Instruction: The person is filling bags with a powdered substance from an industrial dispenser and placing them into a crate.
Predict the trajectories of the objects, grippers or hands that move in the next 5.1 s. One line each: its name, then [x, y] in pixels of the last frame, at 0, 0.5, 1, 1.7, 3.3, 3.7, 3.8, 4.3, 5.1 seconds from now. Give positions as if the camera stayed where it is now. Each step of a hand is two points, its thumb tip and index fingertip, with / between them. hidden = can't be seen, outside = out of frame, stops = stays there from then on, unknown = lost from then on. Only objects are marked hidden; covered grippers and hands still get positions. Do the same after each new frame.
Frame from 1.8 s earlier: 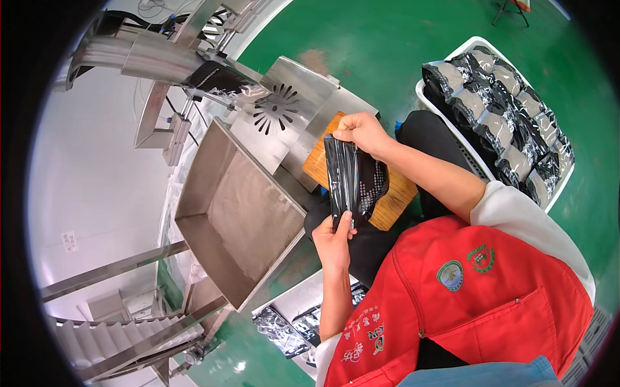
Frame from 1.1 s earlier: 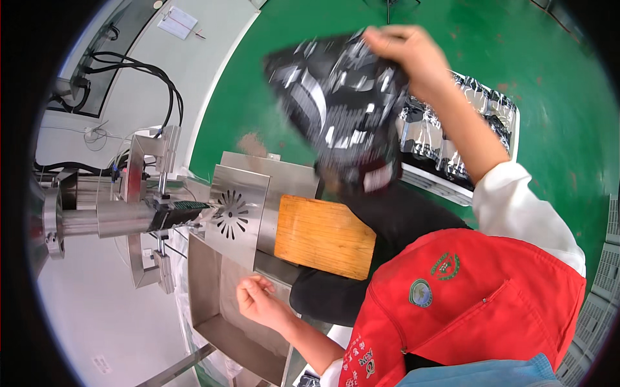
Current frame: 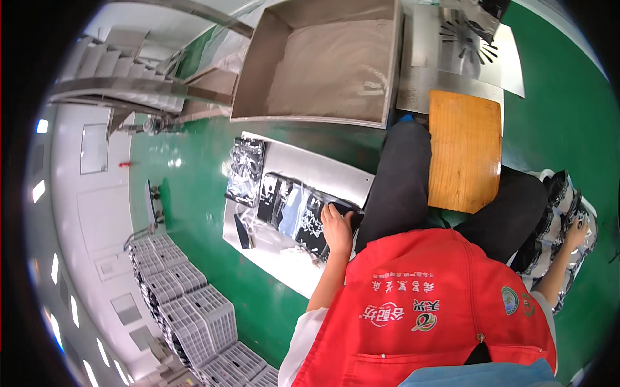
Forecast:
black printed pouch with clear window: [302, 215] [304, 220] [440, 92] [463, 99] [522, 183] [500, 137] [502, 124] [498, 135] [527, 176]
left hand: [351, 214]/[332, 205] [333, 244]/[334, 247] [457, 133]/[459, 133] [475, 115]/[469, 120] [497, 102]/[479, 106] [427, 59]/[429, 75] [419, 57]/[426, 70] [428, 71]/[432, 84] [445, 63]/[444, 71]
right hand: [578, 217]/[587, 216] [567, 166]/[565, 155] [462, 176]/[477, 127] [508, 109]/[511, 111] [461, 171]/[486, 128] [517, 223]/[520, 197] [538, 229]/[542, 216] [524, 225]/[537, 219] [553, 125]/[546, 130]

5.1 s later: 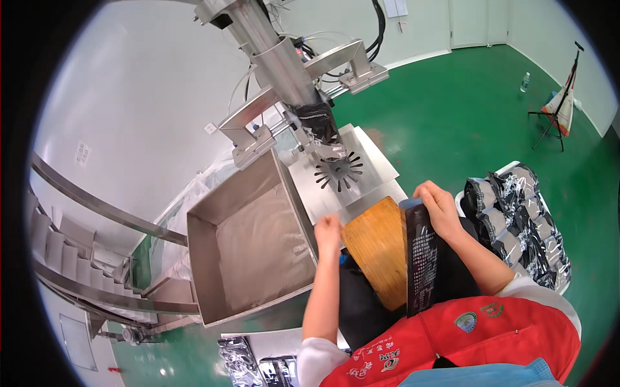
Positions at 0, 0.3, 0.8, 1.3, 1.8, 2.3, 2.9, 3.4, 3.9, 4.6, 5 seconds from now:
black printed pouch with clear window: [321, 131] [321, 131] [321, 131] [321, 146] [377, 210] [385, 244] [391, 245] [391, 245] [391, 245] [394, 259] [390, 262]
black printed pouch with clear window: [420, 256] [399, 258] [393, 237] [375, 202] [466, 271] [478, 227] [366, 163] [327, 132] [315, 132] stops
left hand: [332, 211]/[336, 217] [276, 164]/[279, 160] [334, 178]/[307, 162] [342, 173]/[335, 160] [400, 236]/[366, 216] [398, 277]/[365, 258] [332, 164]/[334, 159] [305, 137]/[303, 136] [287, 167]/[279, 164] [414, 277]/[382, 249] [395, 281]/[377, 266]
right hand: [421, 192]/[420, 199] [395, 209]/[394, 209] [364, 187]/[367, 169] [331, 158]/[339, 152] [405, 247]/[415, 237] [429, 243]/[425, 237] [337, 121]/[328, 122] [342, 135]/[344, 121] [332, 135]/[342, 140] [395, 239]/[379, 224] [407, 236]/[390, 223]

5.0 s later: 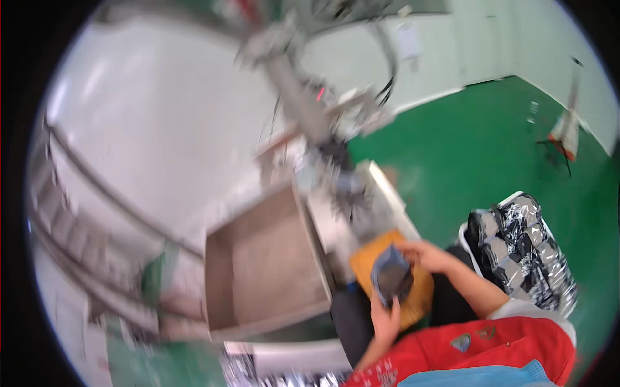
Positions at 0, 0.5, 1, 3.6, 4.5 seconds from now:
left hand: [398, 298]/[383, 284] [382, 298]/[376, 287] [377, 301]/[377, 305] [373, 300]/[372, 312] [373, 299]/[371, 309]
right hand: [411, 258]/[396, 247] [412, 261]/[403, 256] [406, 269]/[404, 268] stops

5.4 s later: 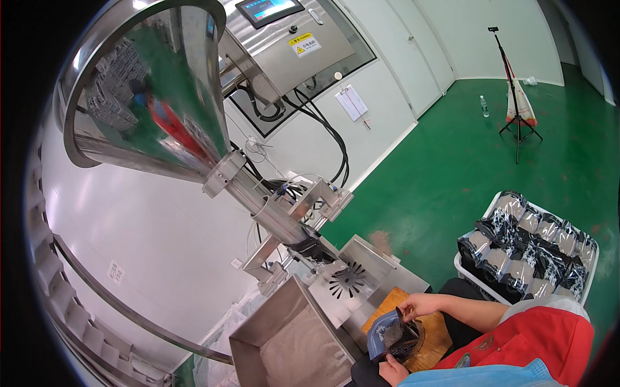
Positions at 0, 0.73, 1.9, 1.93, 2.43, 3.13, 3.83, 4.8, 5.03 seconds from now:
black printed pouch with clear window: [394, 337] [394, 336] [393, 336] [393, 336] [394, 336] [394, 336] [394, 336] [390, 329] [356, 329]
left hand: [389, 355]/[393, 365] [389, 356]/[393, 361] [389, 356]/[393, 364] [389, 356]/[393, 364] [390, 355]/[394, 364] [390, 356]/[393, 363] [389, 356]/[392, 363] [385, 348]/[388, 353] [345, 354]/[342, 351]
right hand: [405, 322]/[404, 321] [405, 322]/[404, 320] [406, 323]/[404, 320] [406, 323]/[404, 320] [406, 323]/[405, 320] [406, 323]/[405, 321] [405, 322]/[404, 320] [407, 313]/[407, 312] [374, 307]/[376, 306]

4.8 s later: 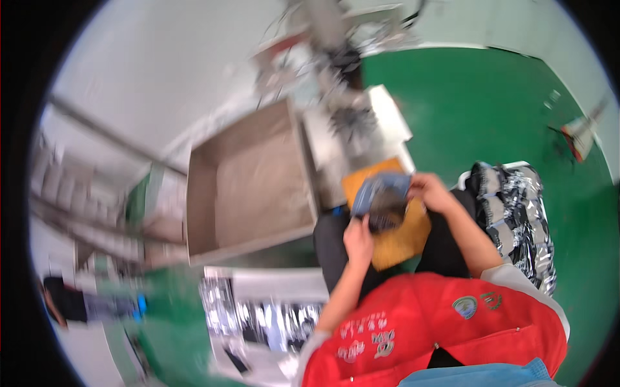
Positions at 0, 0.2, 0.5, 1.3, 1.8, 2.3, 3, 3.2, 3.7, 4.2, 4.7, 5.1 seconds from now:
black printed pouch with clear window: [383, 200] [358, 180] [251, 212] [192, 322] [245, 381] [253, 372] [247, 379] [247, 379] hidden hidden hidden hidden
black printed pouch with clear window: [279, 324] [279, 324] [279, 324] [279, 324] [279, 324] [279, 324] [289, 325] [288, 324] [283, 198] [391, 180] [396, 182] [431, 180]
left hand: [366, 218]/[366, 226] [332, 206]/[329, 200] [231, 244]/[236, 235] [187, 340]/[188, 338] outside outside [330, 327]/[321, 329] [323, 332]/[326, 335] [346, 220]/[343, 224] [416, 191]/[409, 196] [408, 206]/[403, 210] [447, 227]/[442, 227]
right hand: [408, 194]/[409, 193] [392, 166]/[395, 166] [288, 204]/[291, 203] [222, 299]/[217, 297] [274, 292]/[271, 293] [344, 206]/[345, 207] [379, 207]/[380, 208] [378, 208]/[379, 208] [364, 240]/[354, 207] [415, 204]/[411, 193] [427, 204]/[426, 194] [418, 194]/[412, 192]

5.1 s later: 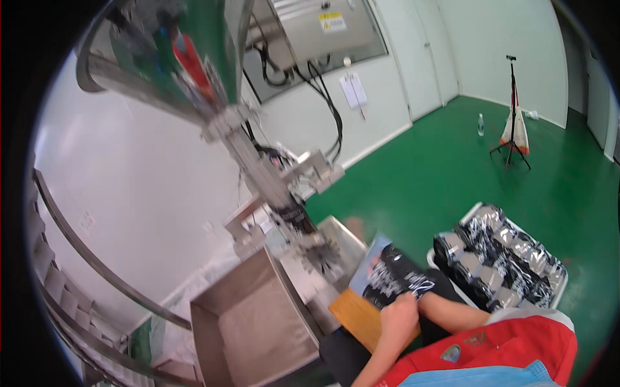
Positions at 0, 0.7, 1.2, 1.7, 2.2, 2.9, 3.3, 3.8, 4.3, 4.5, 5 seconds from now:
black printed pouch with clear window: [300, 227] [300, 227] [300, 227] [300, 227] [300, 227] [300, 227] [301, 236] [363, 306] stops
black printed pouch with clear window: [390, 277] [423, 288] [435, 290] [393, 290] [391, 280] [371, 293] [365, 273] [443, 320] [377, 248] [341, 245] [304, 232]
left hand: [413, 304]/[409, 307] [379, 294]/[366, 283] [382, 303]/[378, 302] [331, 291]/[341, 291] [328, 284]/[333, 292] [316, 263]/[299, 256] [333, 260]/[317, 251] [390, 323]/[353, 320] [324, 266]/[315, 251] [309, 248]/[309, 246] [287, 228]/[285, 227]
right hand: [389, 292]/[384, 292] [398, 301]/[399, 253] [419, 286]/[403, 265] [456, 285]/[441, 285] [401, 270]/[411, 266] [331, 254]/[334, 240] [312, 246]/[319, 240] [384, 319]/[397, 308] [331, 234]/[319, 228] [307, 210]/[300, 210] [313, 235]/[316, 225]

